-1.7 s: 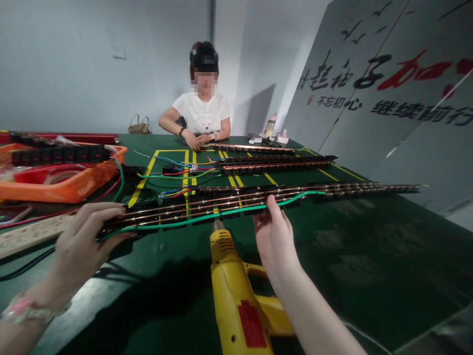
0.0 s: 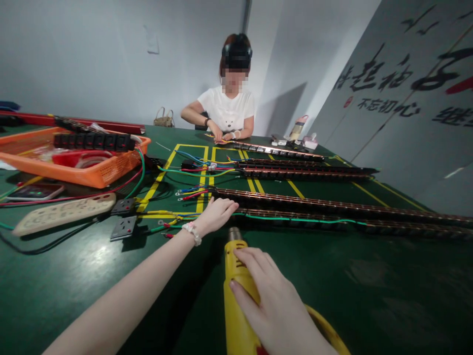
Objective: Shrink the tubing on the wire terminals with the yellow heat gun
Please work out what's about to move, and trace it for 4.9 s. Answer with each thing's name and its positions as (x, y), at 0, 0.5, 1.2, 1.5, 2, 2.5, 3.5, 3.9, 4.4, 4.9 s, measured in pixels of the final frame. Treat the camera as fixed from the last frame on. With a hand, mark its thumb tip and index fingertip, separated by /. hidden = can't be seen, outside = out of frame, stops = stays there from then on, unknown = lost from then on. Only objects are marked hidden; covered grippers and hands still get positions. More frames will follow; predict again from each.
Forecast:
yellow heat gun: (242, 308) (252, 313) (256, 318) (253, 316) (253, 325) (255, 326) (271, 310) stops
long black socket strip with copper rails and wires: (333, 222) (329, 228) (325, 232) (316, 231) (313, 230) (312, 230) (289, 233) (293, 231) (299, 231) (297, 230)
left hand: (239, 205)/(237, 215) (203, 240)/(210, 221) (175, 236)/(179, 226) (183, 231)/(182, 232) (187, 233)/(189, 232) (180, 249)/(168, 257) (174, 227)/(162, 247) (180, 240)/(175, 245) stops
right hand: (236, 280)/(232, 255) (249, 264)/(246, 261) (244, 265)/(247, 298) (239, 265)/(243, 297) (241, 271)/(246, 301) (245, 273)/(251, 306) (252, 251)/(252, 282) (259, 261)/(253, 272) (262, 287)/(251, 281) (270, 278)/(261, 279)

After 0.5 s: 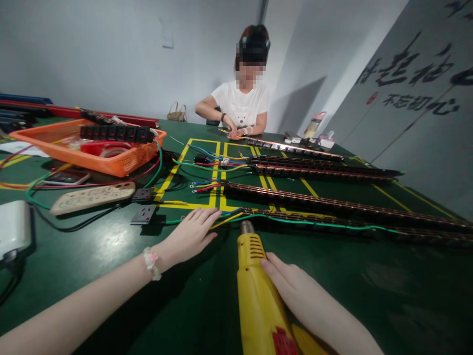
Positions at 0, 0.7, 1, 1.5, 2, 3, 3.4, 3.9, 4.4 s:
yellow heat gun: (262, 304) (266, 309) (264, 307) (263, 315) (265, 317) (281, 303) stops
long black socket strip with copper rails and wires: (347, 227) (343, 231) (334, 229) (329, 229) (329, 229) (305, 229) (310, 228) (315, 228) (314, 227)
left hand: (216, 231)/(223, 213) (190, 225)/(194, 217) (198, 222)/(197, 223) (201, 224)/(202, 223) (195, 239)/(182, 245) (190, 217)/(178, 235) (195, 230)/(189, 234) stops
right hand: (263, 256)/(258, 254) (258, 258)/(259, 289) (252, 256)/(255, 288) (255, 263)/(257, 292) (258, 265)/(263, 297) (265, 244)/(263, 275) (272, 256)/(264, 266) (273, 280)/(262, 273) (281, 273)/(272, 273)

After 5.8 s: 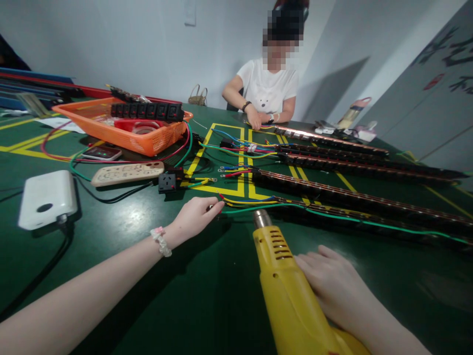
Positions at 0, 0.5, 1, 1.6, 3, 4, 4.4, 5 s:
yellow heat gun: (292, 304) (245, 302) (244, 299) (303, 286) (253, 285) (249, 279) (291, 279) (310, 272)
long black socket strip with copper rails and wires: (375, 223) (376, 225) (375, 223) (381, 221) (402, 226) (394, 225) (392, 223) (399, 216)
right hand: (301, 274)/(292, 274) (258, 269)/(255, 268) (261, 271)/(255, 269) (317, 265)/(300, 260) (266, 265)/(264, 266) (270, 268)/(264, 267) (311, 264)/(298, 265) (331, 246)/(318, 221)

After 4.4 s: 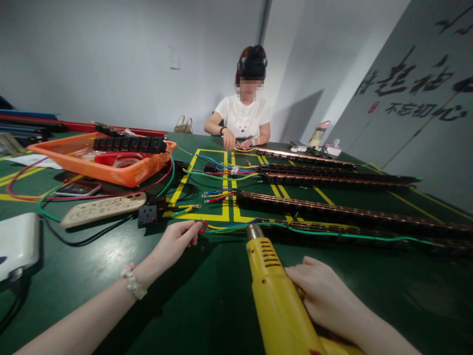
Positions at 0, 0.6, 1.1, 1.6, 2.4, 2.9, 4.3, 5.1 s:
yellow heat gun: (282, 310) (301, 298) (298, 292) (294, 293) (260, 291) (236, 301) stops
long black socket strip with copper rails and wires: (357, 237) (360, 229) (352, 229) (359, 227) (341, 223) (348, 227) (343, 225) (343, 224)
left hand: (203, 223)/(195, 243) (204, 222)/(196, 241) (204, 217)/(198, 235) (205, 221)/(197, 240) (203, 212)/(198, 228) (204, 218)/(197, 234) (200, 213)/(194, 228) (201, 216)/(196, 230)
right hand: (299, 288)/(287, 292) (316, 264)/(301, 239) (297, 254)/(283, 223) (300, 258)/(284, 244) (270, 262)/(249, 222) (253, 273)/(226, 231) (248, 278)/(220, 241) (249, 278)/(221, 242)

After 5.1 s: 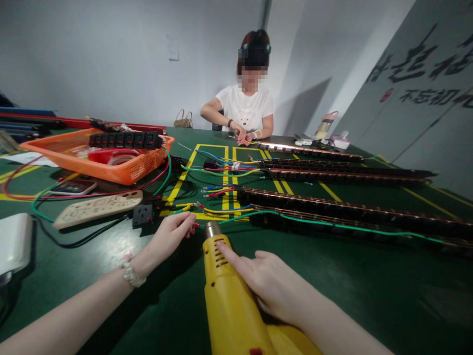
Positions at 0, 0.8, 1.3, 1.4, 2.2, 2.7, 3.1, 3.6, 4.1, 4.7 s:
yellow heat gun: (233, 308) (237, 315) (210, 315) (207, 313) (213, 340) stops
long black socket strip with copper rails and wires: (353, 225) (353, 224) (343, 225) (339, 224) (355, 228) stops
left hand: (198, 216)/(193, 230) (196, 212)/(193, 225) (197, 210)/(190, 224) (196, 211)/(190, 225) (204, 226)/(217, 215) (209, 233)/(218, 227) (212, 228)/(216, 231) (211, 228)/(211, 230) (218, 224)/(219, 227) (223, 224)/(222, 227)
right hand: (249, 283)/(219, 244) (254, 283)/(221, 242) (230, 290)/(197, 247) (232, 288)/(198, 248) (237, 280)/(203, 237) (242, 283)/(205, 235) (237, 282)/(201, 237) (238, 281)/(207, 233) (241, 282)/(214, 228) (241, 283)/(217, 227)

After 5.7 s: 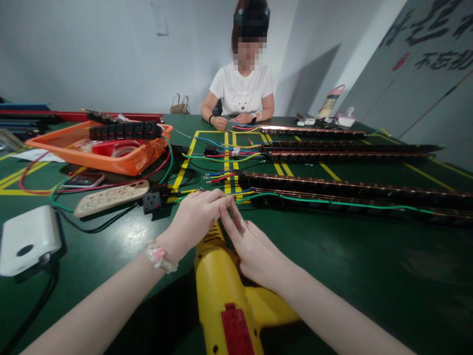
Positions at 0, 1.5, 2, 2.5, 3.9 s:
left hand: (221, 206)/(234, 201) (222, 205)/(217, 209) (225, 208)/(228, 203) (222, 210)/(224, 208) (253, 258)/(269, 248)

